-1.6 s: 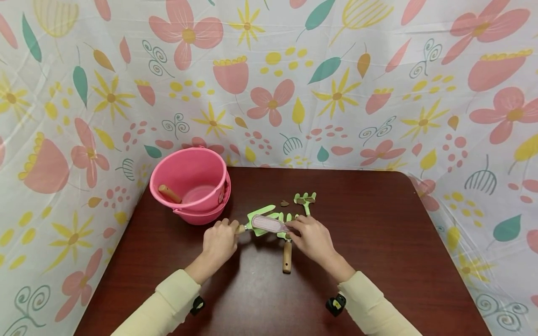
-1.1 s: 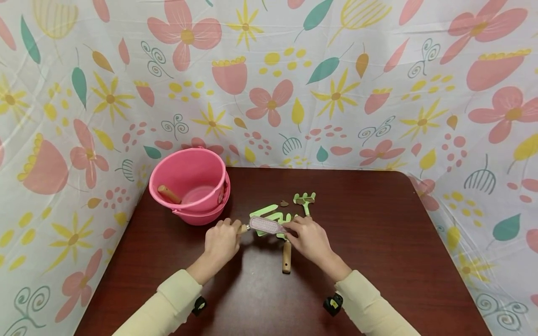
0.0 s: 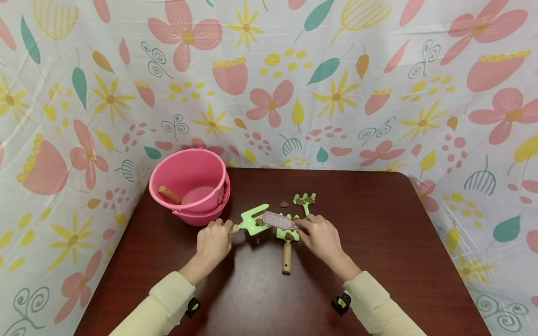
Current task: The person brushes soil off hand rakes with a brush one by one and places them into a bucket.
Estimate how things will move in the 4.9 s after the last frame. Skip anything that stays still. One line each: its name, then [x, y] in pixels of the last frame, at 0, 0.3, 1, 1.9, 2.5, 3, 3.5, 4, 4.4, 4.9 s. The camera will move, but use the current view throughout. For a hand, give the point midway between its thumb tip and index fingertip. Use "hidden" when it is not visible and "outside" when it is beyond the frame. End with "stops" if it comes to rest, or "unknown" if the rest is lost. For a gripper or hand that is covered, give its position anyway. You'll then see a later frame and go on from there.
pink brush: [288, 224] [289, 221] [274, 233] [286, 224] [291, 221] [294, 221] [299, 216] [301, 214] [300, 212] [297, 212]
green hand fork with wooden handle: [245, 224] [245, 224] [243, 223] [238, 226] [234, 227] [233, 226] [238, 226] [245, 226] [248, 225] [253, 227]
left hand: [238, 232] [237, 232] [236, 231] [231, 233] [228, 235] [227, 234] [236, 236] [246, 240] [250, 240] [259, 242]
right hand: [305, 227] [306, 224] [291, 234] [305, 226] [309, 224] [312, 224] [317, 222] [319, 220] [319, 219] [315, 218]

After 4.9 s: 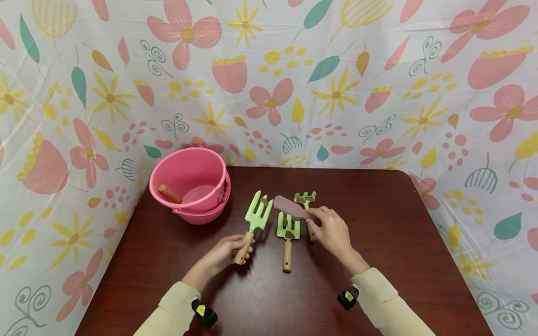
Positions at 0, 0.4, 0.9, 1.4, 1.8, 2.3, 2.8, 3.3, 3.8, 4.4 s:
pink brush: [297, 210] [287, 214] [282, 219] [283, 218] [286, 216] [289, 209] [291, 207] [292, 207] [282, 218] [288, 214]
right hand: [315, 216] [305, 219] [299, 223] [301, 222] [304, 220] [308, 215] [311, 213] [311, 213] [301, 222] [306, 219]

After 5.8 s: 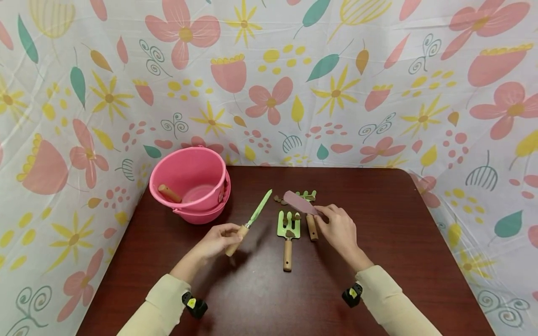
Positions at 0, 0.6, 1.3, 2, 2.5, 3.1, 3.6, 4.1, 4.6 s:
green hand fork with wooden handle: [250, 222] [246, 211] [235, 195] [212, 172] [193, 164] [180, 162] [178, 169] [183, 178] [188, 184]
left hand: [252, 236] [244, 221] [229, 201] [204, 178] [186, 170] [174, 167] [175, 171] [181, 179] [187, 184]
right hand: [324, 212] [327, 214] [328, 215] [330, 219] stops

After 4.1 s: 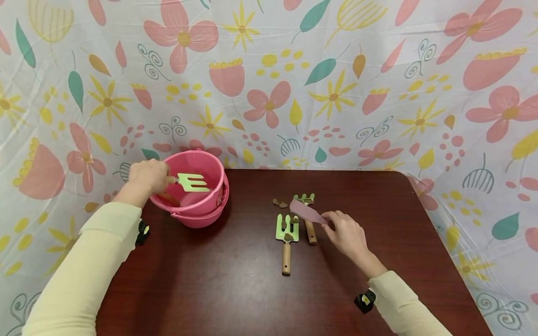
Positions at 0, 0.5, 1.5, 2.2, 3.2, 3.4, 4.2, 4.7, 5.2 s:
pink brush: [312, 215] [312, 216] [313, 216] [315, 214] [317, 213] [318, 213] [320, 212] stops
green hand fork with wooden handle: [181, 181] [186, 187] hidden [169, 199] stops
left hand: [179, 182] [186, 187] [188, 197] [175, 191] [202, 174] [213, 176] [249, 189] [262, 206] [274, 226]
right hand: [331, 221] [331, 223] [333, 224] [334, 222] [336, 221] [338, 221] [340, 219] stops

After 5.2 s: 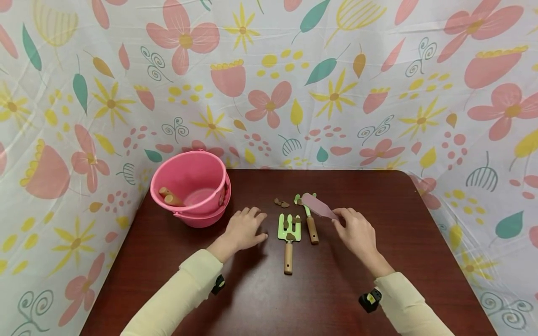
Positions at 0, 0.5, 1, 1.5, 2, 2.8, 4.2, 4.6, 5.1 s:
pink brush: [322, 208] [322, 209] [322, 209] [322, 209] [322, 210] [321, 212] [308, 217] [297, 219] [301, 219]
green hand fork with wooden handle: [289, 242] [289, 242] [289, 242] [289, 241] [283, 238] [281, 236] [273, 227] stops
left hand: [275, 225] [288, 240] [296, 250] [294, 251] [286, 247] [281, 242] [269, 234] [267, 231] [265, 232]
right hand: [342, 216] [342, 217] [342, 217] [343, 218] [343, 217] [341, 219] [328, 223] [316, 223] [320, 222]

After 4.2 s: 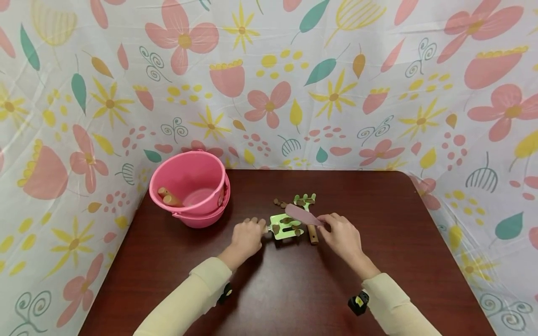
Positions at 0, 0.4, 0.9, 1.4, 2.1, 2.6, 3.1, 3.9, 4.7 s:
pink brush: [308, 217] [297, 220] [300, 220] [307, 216] [304, 216] [293, 221] [288, 222] stops
green hand fork with wooden handle: [272, 228] [272, 226] [269, 225] [262, 224] [255, 222] [263, 222] stops
left hand: [268, 234] [266, 232] [264, 232] [257, 231] [250, 229] [259, 228] [262, 228] stops
right hand: [327, 224] [315, 223] [319, 223] [327, 220] [324, 220] [312, 225] [307, 225] stops

